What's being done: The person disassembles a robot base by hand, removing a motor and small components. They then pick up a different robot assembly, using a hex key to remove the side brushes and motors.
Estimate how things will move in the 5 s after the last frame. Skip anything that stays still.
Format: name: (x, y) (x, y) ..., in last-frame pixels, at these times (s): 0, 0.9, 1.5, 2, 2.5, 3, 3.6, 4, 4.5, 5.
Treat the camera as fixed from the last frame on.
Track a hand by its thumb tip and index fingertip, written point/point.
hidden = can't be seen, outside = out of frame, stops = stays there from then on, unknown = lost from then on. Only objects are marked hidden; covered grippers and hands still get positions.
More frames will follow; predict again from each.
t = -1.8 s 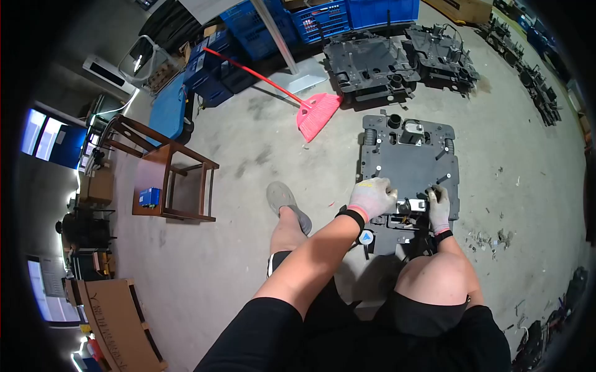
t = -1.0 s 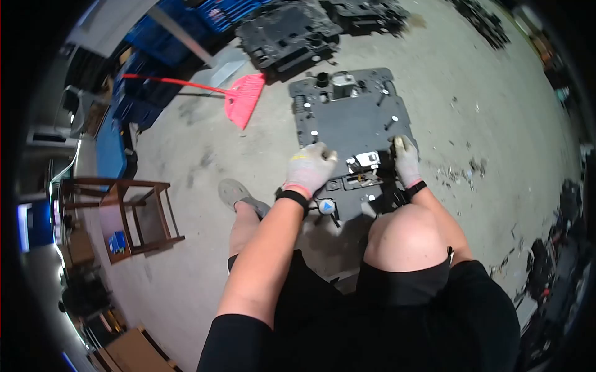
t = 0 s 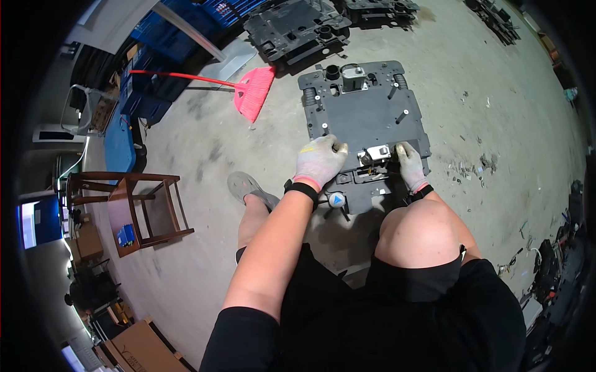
right hand: (398, 146)/(396, 149) (402, 134)/(394, 140) (402, 143)/(400, 139) (391, 134)/(390, 140) (402, 138)/(398, 137) (347, 132)/(347, 134) (348, 137)/(348, 139) (356, 148)/(359, 148) (348, 139)/(346, 137) (349, 146)/(348, 140)

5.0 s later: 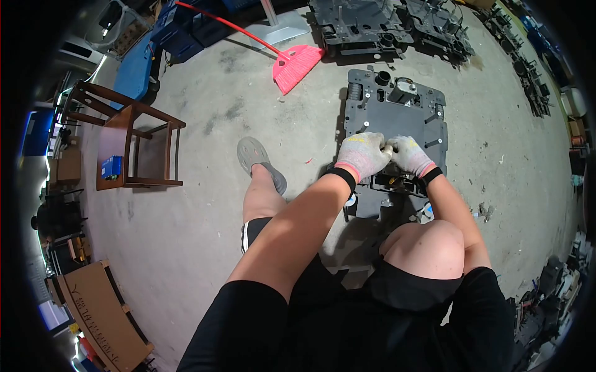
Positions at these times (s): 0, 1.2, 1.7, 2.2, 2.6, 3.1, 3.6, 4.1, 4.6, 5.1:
left hand: (388, 148)/(378, 148) (389, 148)/(378, 148) (388, 148)/(377, 146) (389, 148)/(377, 147) (389, 148)/(377, 146) (388, 148)/(376, 147) (382, 171)/(380, 166) (377, 166)/(379, 161) stops
right hand: (388, 152)/(387, 146) (387, 154)/(386, 153) (387, 164)/(383, 157) (391, 157)/(393, 151) (398, 154)/(392, 143) (391, 162)/(386, 155) (389, 154)/(395, 152) (395, 155)/(396, 152) (391, 153)/(405, 149) (388, 152)/(394, 150)

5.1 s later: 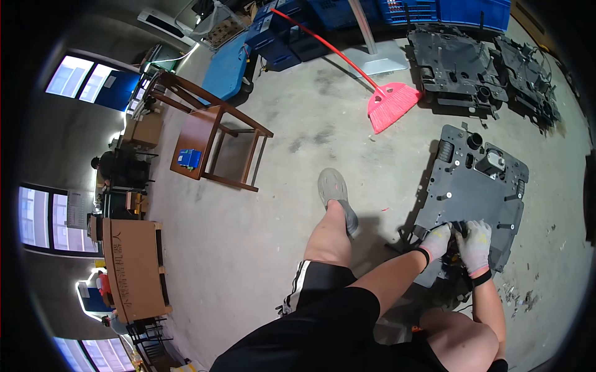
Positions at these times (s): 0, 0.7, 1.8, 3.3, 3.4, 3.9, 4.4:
black hex key: hidden hidden (504, 248) (487, 251) stops
left hand: (445, 237)/(450, 230) (447, 235)/(451, 229) (451, 224)/(450, 235) (456, 228)/(454, 240) stops
right hand: (460, 232)/(466, 231) (457, 233)/(463, 235) (509, 249)/(507, 243) (488, 252)/(489, 247) (490, 250)/(490, 246) (489, 249)/(490, 246) (485, 251)/(486, 249)

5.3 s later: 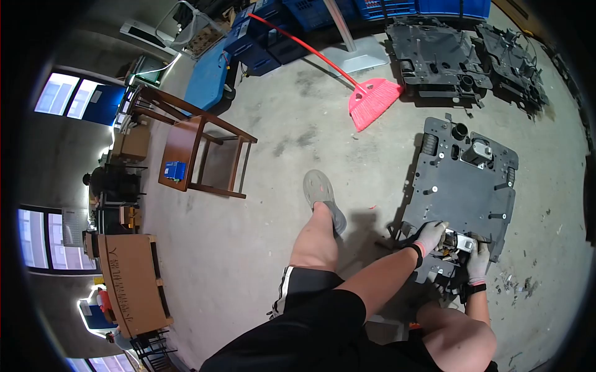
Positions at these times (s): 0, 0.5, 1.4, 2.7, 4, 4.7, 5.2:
black hex key: (481, 242) (480, 238) (476, 240) (476, 242) (474, 238) (476, 270) (495, 261)
left hand: (446, 222)/(445, 234) (446, 222)/(445, 234) (446, 222)/(446, 233) (446, 223)/(445, 234) (446, 223)/(445, 234) (447, 260)/(445, 274) (442, 273)/(439, 282)
right hand: (474, 241)/(473, 236) (474, 240)/(475, 237) (472, 243)/(471, 236) (472, 241)/(474, 240) (470, 242)/(473, 240) (455, 275)/(458, 274) (485, 255)/(483, 256)

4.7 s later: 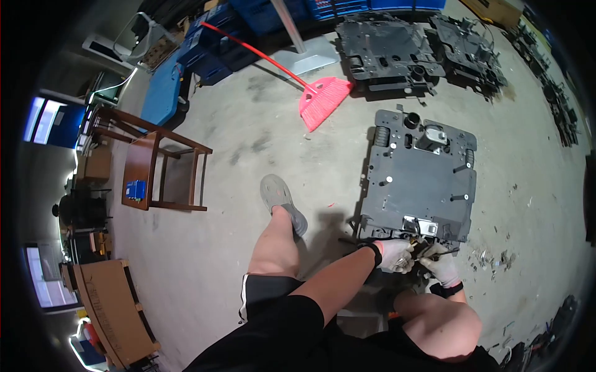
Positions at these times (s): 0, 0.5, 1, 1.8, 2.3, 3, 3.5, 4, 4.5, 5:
black hex key: (444, 253) (463, 241) (448, 233) (442, 242) (439, 240) (441, 240) (439, 239) (443, 240) stops
left hand: (413, 247)/(413, 261) (410, 260)/(409, 269) (409, 264)/(411, 270) (407, 257)/(405, 268) stops
right hand: (423, 261)/(426, 259) (452, 237)/(449, 238) (447, 231)/(444, 229) (437, 244)/(440, 241) (435, 241)/(439, 236) (435, 239)/(439, 236) (432, 239)/(436, 236) (433, 237)/(436, 235) (435, 239)/(439, 237) (438, 239)/(441, 236)

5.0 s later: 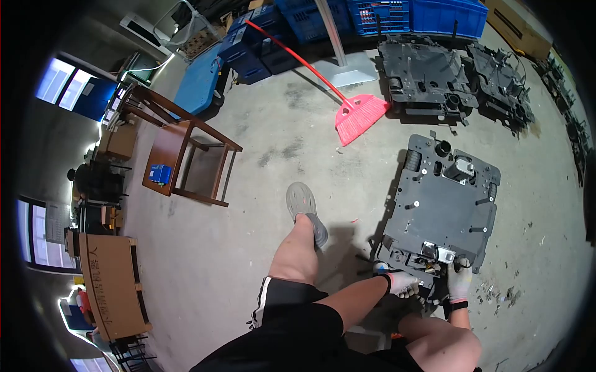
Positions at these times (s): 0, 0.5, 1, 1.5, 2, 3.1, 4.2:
black hex key: (458, 266) (457, 274) (454, 266) (451, 273) (452, 269) (498, 287) hidden
left hand: (420, 281)/(415, 292) (420, 280)/(415, 292) (420, 281)/(416, 292) (419, 281)/(415, 292) (420, 281)/(415, 292) (410, 291)/(404, 291) (325, 361)/outside
right hand: (452, 267)/(455, 265) (447, 264)/(454, 268) (449, 264)/(452, 264) (446, 265)/(449, 263) (446, 265)/(450, 263) (484, 275)/(486, 277) outside

